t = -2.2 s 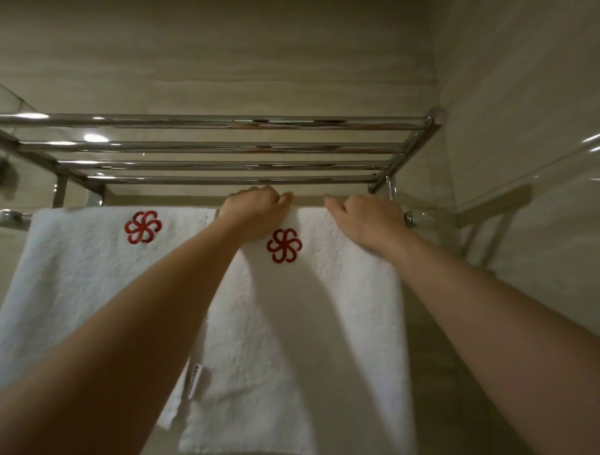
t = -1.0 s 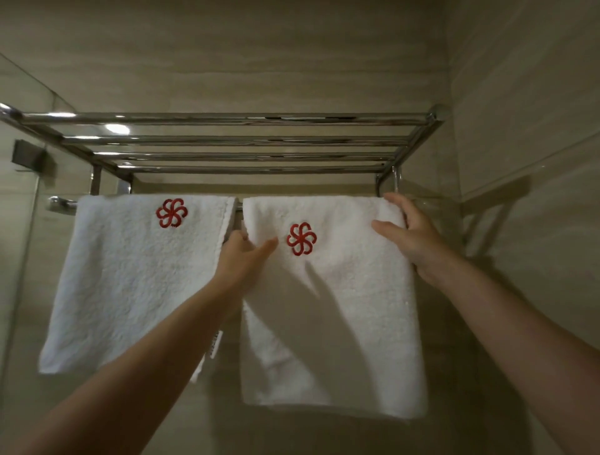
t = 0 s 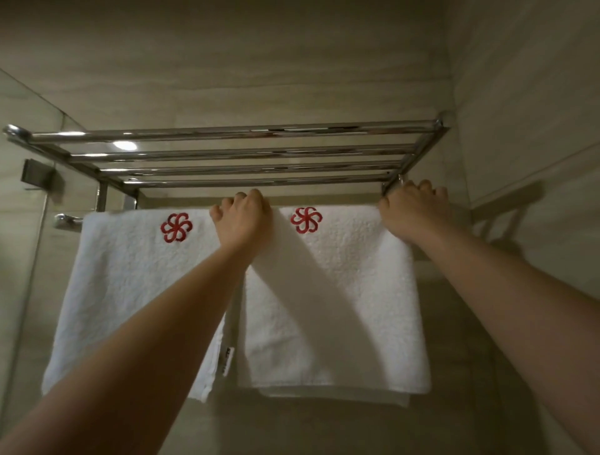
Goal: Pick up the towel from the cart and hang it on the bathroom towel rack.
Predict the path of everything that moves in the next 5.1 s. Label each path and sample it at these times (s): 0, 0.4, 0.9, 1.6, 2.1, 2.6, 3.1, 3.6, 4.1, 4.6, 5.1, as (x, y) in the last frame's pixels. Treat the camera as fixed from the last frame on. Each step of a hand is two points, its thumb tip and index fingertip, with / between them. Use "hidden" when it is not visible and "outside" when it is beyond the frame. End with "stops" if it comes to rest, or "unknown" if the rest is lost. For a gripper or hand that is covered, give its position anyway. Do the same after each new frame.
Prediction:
white hand towel with red flower logo: (333, 298) (329, 298) (283, 324) (283, 324) hidden hidden hidden hidden hidden hidden hidden
left hand: (261, 200)/(256, 203) (297, 235)/(290, 211) (336, 411)/(348, 386) unknown
right hand: (387, 192)/(393, 197) (391, 218)/(395, 200) (474, 388)/(470, 400) unknown

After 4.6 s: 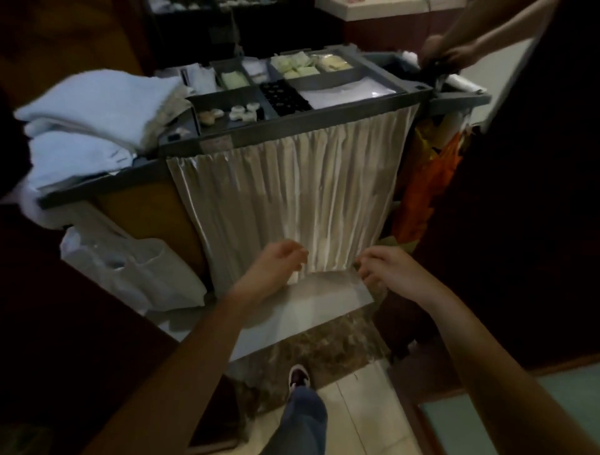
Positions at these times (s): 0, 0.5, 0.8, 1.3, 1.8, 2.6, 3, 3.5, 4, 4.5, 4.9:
white waffle-textured bath towel: (111, 103) (111, 103) (111, 103) (111, 103) (127, 113) (120, 113) (84, 75) (48, 59) (44, 69) (57, 76) (50, 62)
left hand: (303, 250)/(309, 255) (228, 154)/(234, 158) (176, 123)/(183, 122) (112, 115)/(89, 120) (50, 99)/(56, 103) (39, 70)/(58, 88) outside/(5, 27) outside outside outside outside
right hand: (358, 257)/(351, 263) (261, 155)/(255, 160) (209, 117)/(205, 119) (145, 78)/(136, 79) (88, 82)/(80, 78) (84, 57)/(81, 61) (39, 10)/(27, 7) (20, 29)/(29, 74) (51, 27)/(40, 39) (85, 42)/(76, 45) (80, 24)/(67, 31)

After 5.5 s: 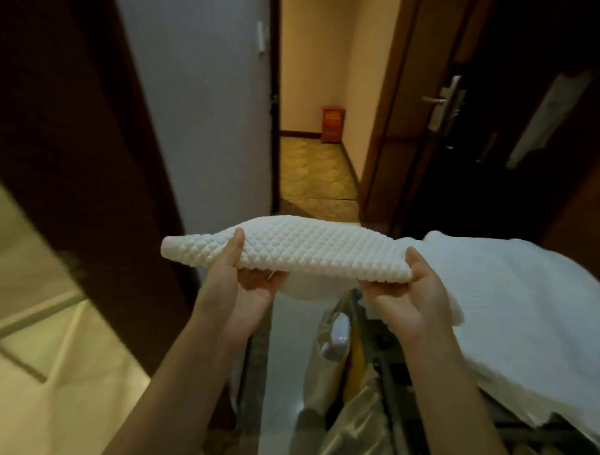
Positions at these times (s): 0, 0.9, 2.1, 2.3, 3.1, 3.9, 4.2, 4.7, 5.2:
white waffle-textured bath towel: (317, 255) outside outside outside (81, 91) (106, 30) (109, 12) outside outside
left hand: (247, 229)/(260, 229) outside outside outside (50, 75)/(58, 79) (77, 14)/(82, 17) outside outside outside
right hand: (403, 244)/(382, 242) outside (9, 160)/(1, 166) (39, 148)/(32, 147) (108, 89)/(107, 90) (123, 24)/(122, 25) (124, 2)/(123, 3) outside outside

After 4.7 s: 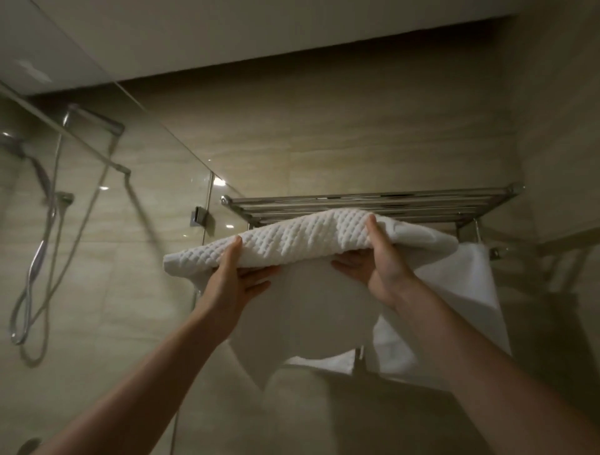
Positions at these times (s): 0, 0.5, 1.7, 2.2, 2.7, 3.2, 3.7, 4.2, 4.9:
white waffle-textured bath towel: (305, 263) (325, 189) (375, 168) (367, 176) (364, 179) (368, 185) (370, 183) (382, 189) (374, 191)
left hand: (239, 237)/(251, 238) (338, 218)/(342, 215) (354, 200)/(352, 205) unknown
right hand: (363, 215)/(341, 223) (374, 129)/(351, 141) (387, 154)/(404, 140) (381, 167)/(394, 163) (392, 165)/(393, 175) (403, 176)/(424, 170) (407, 170)/(435, 174) (450, 173)/(492, 159) (459, 177)/(486, 161)

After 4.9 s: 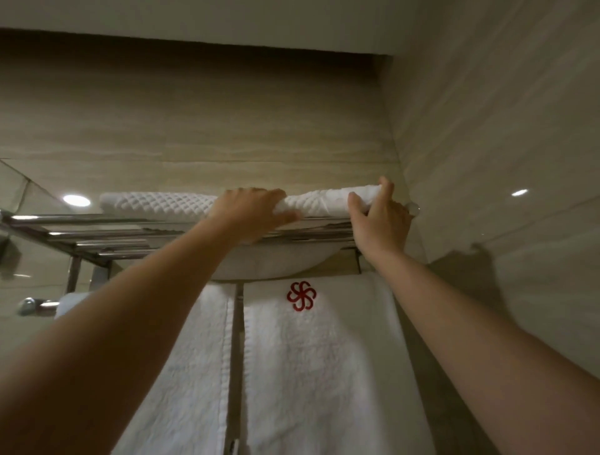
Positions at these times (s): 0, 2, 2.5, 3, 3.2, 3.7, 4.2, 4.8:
white waffle-textured bath towel: (258, 208) (267, 207) (265, 209) (265, 206) (256, 206) (253, 209) (235, 209) (235, 209)
left hand: (301, 215)/(281, 197) (294, 209)/(269, 213) (274, 206)/(270, 194) (274, 204)/(258, 214) (266, 208)/(250, 207) (219, 232)/(209, 191) (252, 307)/(249, 259) unknown

